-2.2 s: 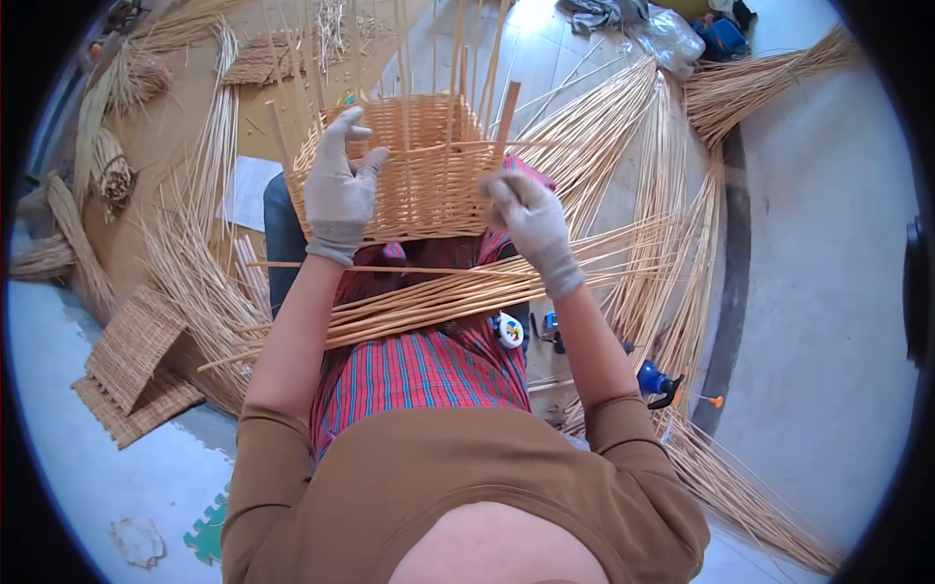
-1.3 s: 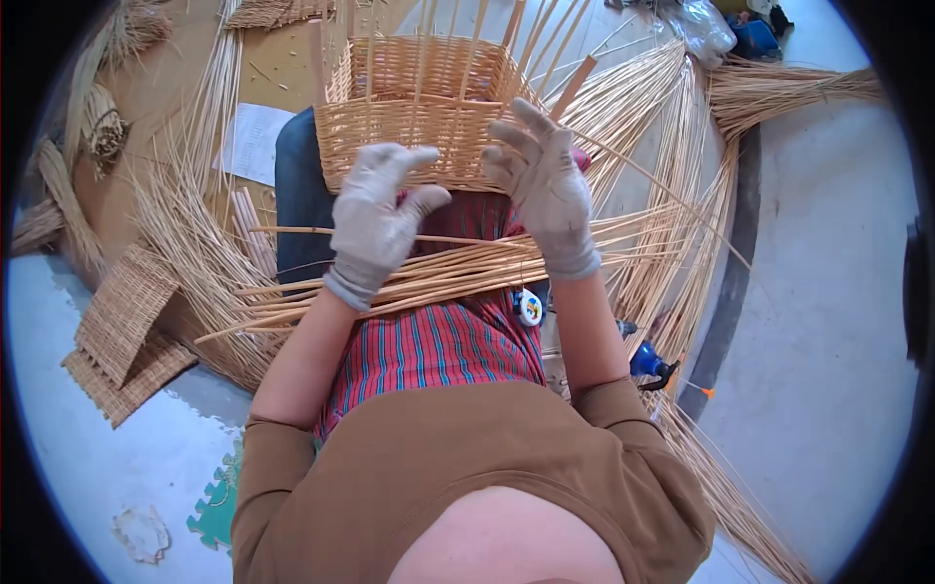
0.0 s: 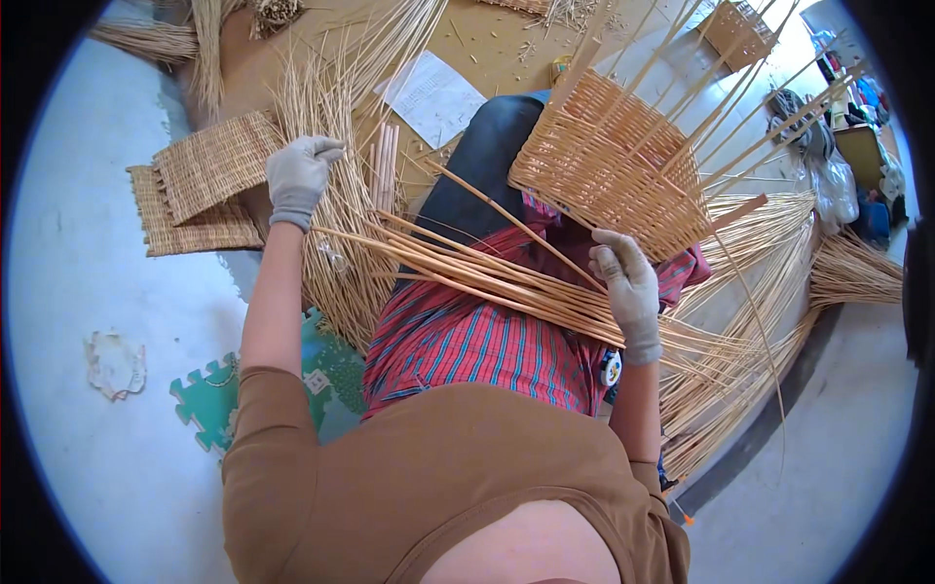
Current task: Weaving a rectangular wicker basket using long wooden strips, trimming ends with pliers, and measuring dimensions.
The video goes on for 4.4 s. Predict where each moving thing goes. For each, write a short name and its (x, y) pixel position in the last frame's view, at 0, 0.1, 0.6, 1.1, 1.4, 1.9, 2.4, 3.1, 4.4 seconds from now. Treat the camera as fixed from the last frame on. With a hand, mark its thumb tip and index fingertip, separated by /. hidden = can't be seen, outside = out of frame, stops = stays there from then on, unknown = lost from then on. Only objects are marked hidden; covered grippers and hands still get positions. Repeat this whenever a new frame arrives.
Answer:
long wicker strip: (533, 237) (533, 237) (533, 237) (533, 237) (545, 250) (668, 272) (719, 262) (659, 134) (749, 226)
left hand: (339, 150)/(335, 144) (342, 152)/(332, 149) (339, 164)/(327, 158) (316, 170)/(327, 141) (376, 150)/(387, 121) (527, 195)/(533, 188) (567, 154)/(583, 105) (631, 145)/(620, 159) (684, 185)/(673, 164)
right hand: (603, 250)/(599, 236) (601, 253)/(596, 239) (591, 262)/(595, 243) (800, 513)/(855, 461) (581, 298)/(575, 277) (655, 273)/(683, 231) (723, 251)/(723, 249) (713, 70)/(738, 31) (794, 234)/(808, 225)

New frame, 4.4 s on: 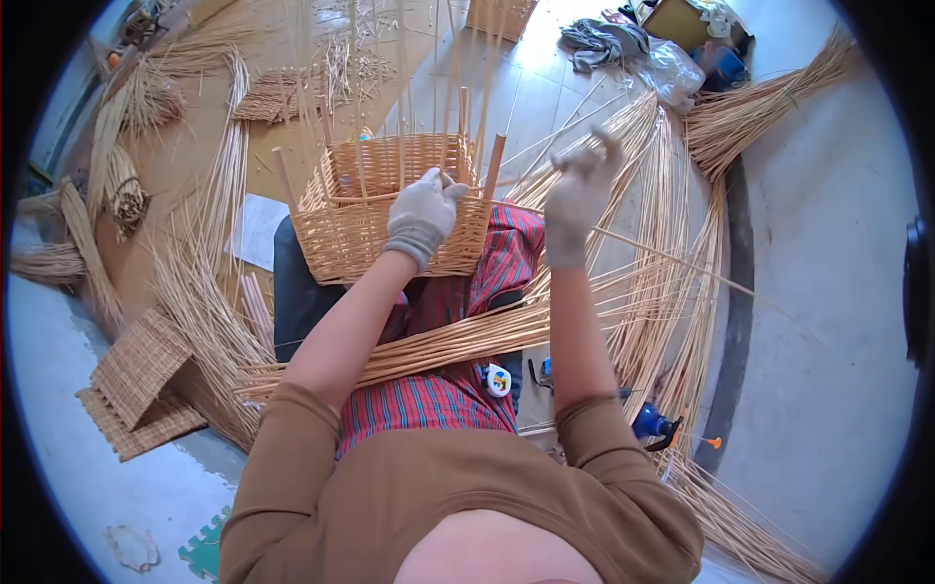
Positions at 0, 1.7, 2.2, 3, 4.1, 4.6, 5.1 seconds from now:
long wicker strip: (533, 175) hidden (575, 234) stops
long wicker strip: hidden (448, 337) (427, 221) (484, 219) (417, 152) (470, 206) (441, 146)
left hand: (463, 185)/(447, 174) (430, 350)/(426, 321) (319, 252)/(322, 244) (315, 224)/(304, 196) (363, 194)/(357, 206) (372, 181)/(355, 206) (431, 184)/(419, 204)
right hand: (583, 144)/(592, 124) (484, 184)/(502, 174) (473, 224)/(475, 214) (482, 219)/(492, 214) (436, 134)/(451, 97) (468, 209)/(471, 207) (469, 103)/(474, 57)

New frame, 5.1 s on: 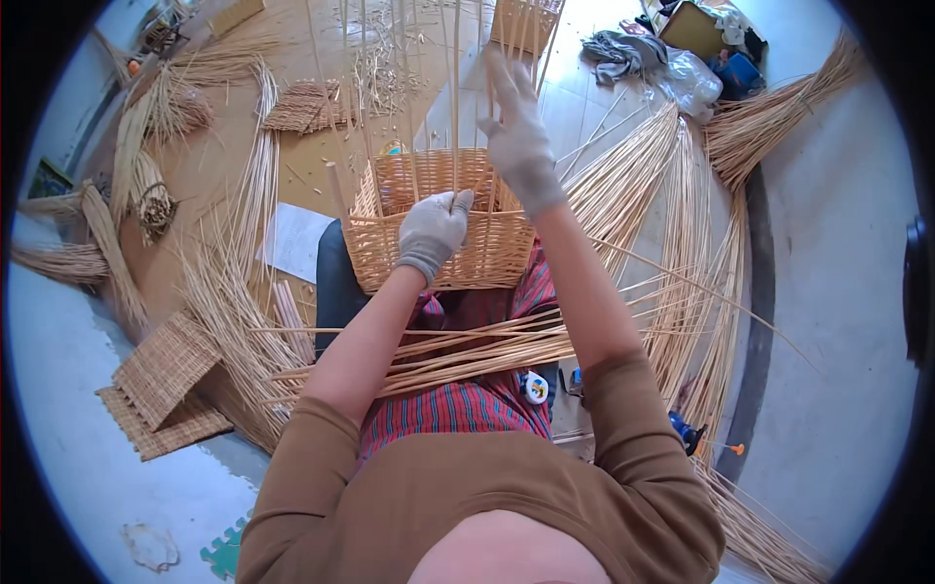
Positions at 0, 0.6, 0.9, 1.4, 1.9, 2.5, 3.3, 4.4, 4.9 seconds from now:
long wicker strip: (494, 161) (686, 244) stops
long wicker strip: (438, 331) (457, 332) (472, 306) (442, 452) (446, 430) (522, 222) (427, 166) (474, 148) (595, 219)
left hand: (471, 196)/(457, 215) (375, 317)/(373, 282) (336, 295)/(342, 275) (318, 230)/(330, 212) (324, 162)/(362, 182) (314, 164)/(353, 199) (375, 214)/(360, 213) (438, 199)/(433, 215) (448, 162)/(425, 141)
right hand: (509, 119)/(516, 75) (501, 308)/(495, 309) (422, 314)/(404, 283) (305, 366)/(312, 341) (337, 332)/(336, 327) (457, 221)/(470, 222) (424, 154)/(441, 108) (491, 131)/(511, 90) (583, 203)/(589, 200)

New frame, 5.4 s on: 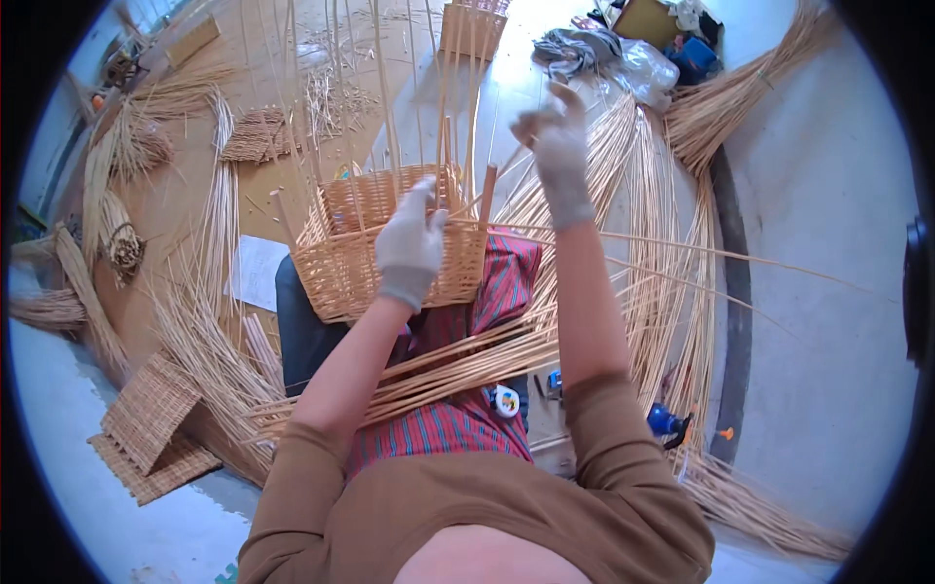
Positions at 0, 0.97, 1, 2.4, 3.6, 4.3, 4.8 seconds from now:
rectangular wicker basket: (392, 244) (403, 240) (404, 237) (383, 249) (385, 260) stops
long wicker strip: (628, 266) (364, 237) (379, 209) hidden hidden hidden hidden
long wicker strip: (504, 168) (645, 253) (645, 253) hidden hidden hidden hidden
long wicker strip: hidden hidden hidden hidden (461, 330) (574, 250) (475, 176)
left hand: (455, 213)/(436, 189) (364, 193)/(382, 187) (369, 177)/(385, 175) (479, 201)/(488, 183) (387, 334)/(380, 331) (393, 269)/(377, 226) (449, 236)/(444, 252)
right hand: (540, 116)/(545, 98) (471, 218)/(492, 202) (470, 218)/(495, 203) (479, 255)/(471, 237) (434, 343)/(419, 337) (570, 239)/(577, 236) (480, 158)/(488, 155)

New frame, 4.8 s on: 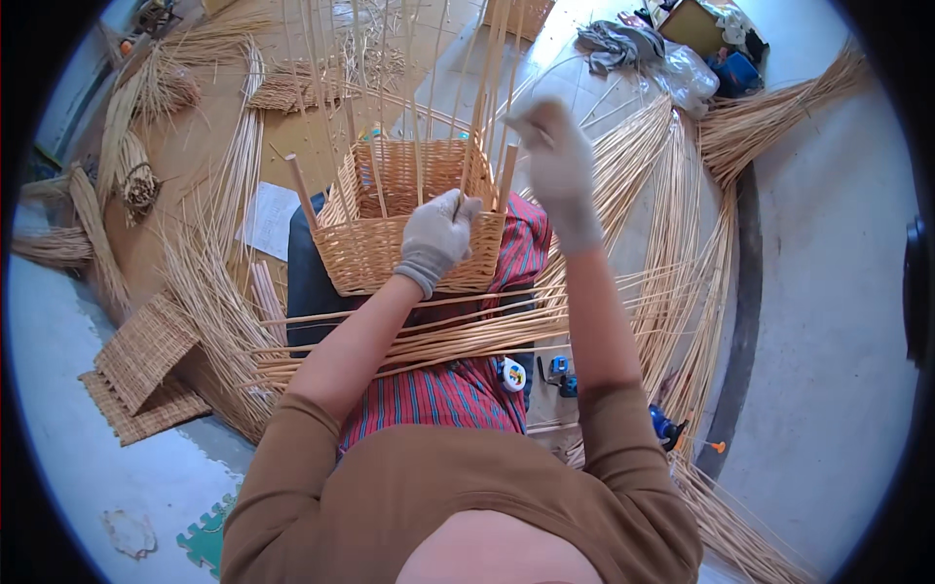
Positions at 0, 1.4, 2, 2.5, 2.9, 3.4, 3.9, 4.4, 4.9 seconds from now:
long wicker strip: (511, 146) (309, 231) (519, 106) hidden hidden hidden hidden hidden hidden
long wicker strip: (460, 299) (460, 299) (460, 299) (460, 299) (435, 269) (586, 227) (594, 191) (592, 202) (619, 219)
left hand: (477, 202)/(469, 218) (358, 191)/(370, 188) (542, 120)/(524, 84) (338, 227)/(307, 208) (401, 289)/(391, 286) (397, 225)/(383, 175) (454, 193)/(445, 200) (454, 190)/(436, 200) (402, 317)/(393, 317)
right hand: (519, 129)/(527, 127) (442, 208)/(462, 173) (467, 175)/(489, 170) (492, 176)/(502, 178) (452, 275)/(445, 269) (579, 215)/(585, 212) (555, 183)/(561, 183) (566, 187)/(568, 175) (477, 291)/(468, 298)

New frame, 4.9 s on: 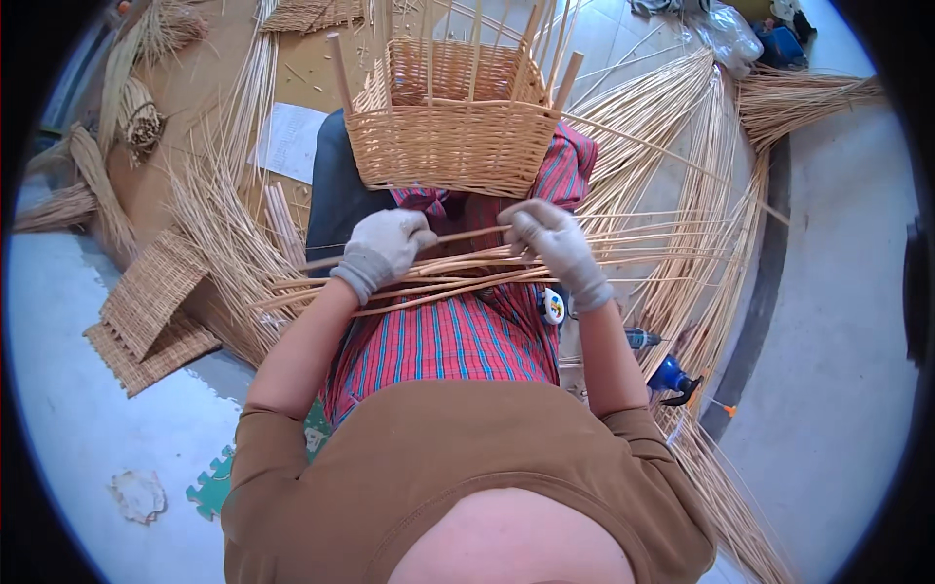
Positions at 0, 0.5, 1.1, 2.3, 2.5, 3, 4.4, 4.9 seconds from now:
long wicker strip: (482, 232) (622, 141) (673, 129) (566, 57) (688, 95) hidden hidden hidden
long wicker strip: hidden hidden hidden hidden hidden hidden (571, 160) (588, 125)
left hand: (434, 237)/(423, 238) (410, 135)/(409, 118) (460, 103)/(454, 92) (526, 100)/(515, 116) (537, 111)/(534, 67) (553, 134)/(560, 89) (371, 172)/(382, 160) (371, 129)/(355, 94)
right hand: (519, 214)/(507, 221) (595, 132)/(600, 126) (610, 113)/(621, 113) (584, 15)/outside (662, 89)/(676, 75) (525, 137)/(520, 104) (547, 167)/(545, 145) (559, 117)/(561, 120)

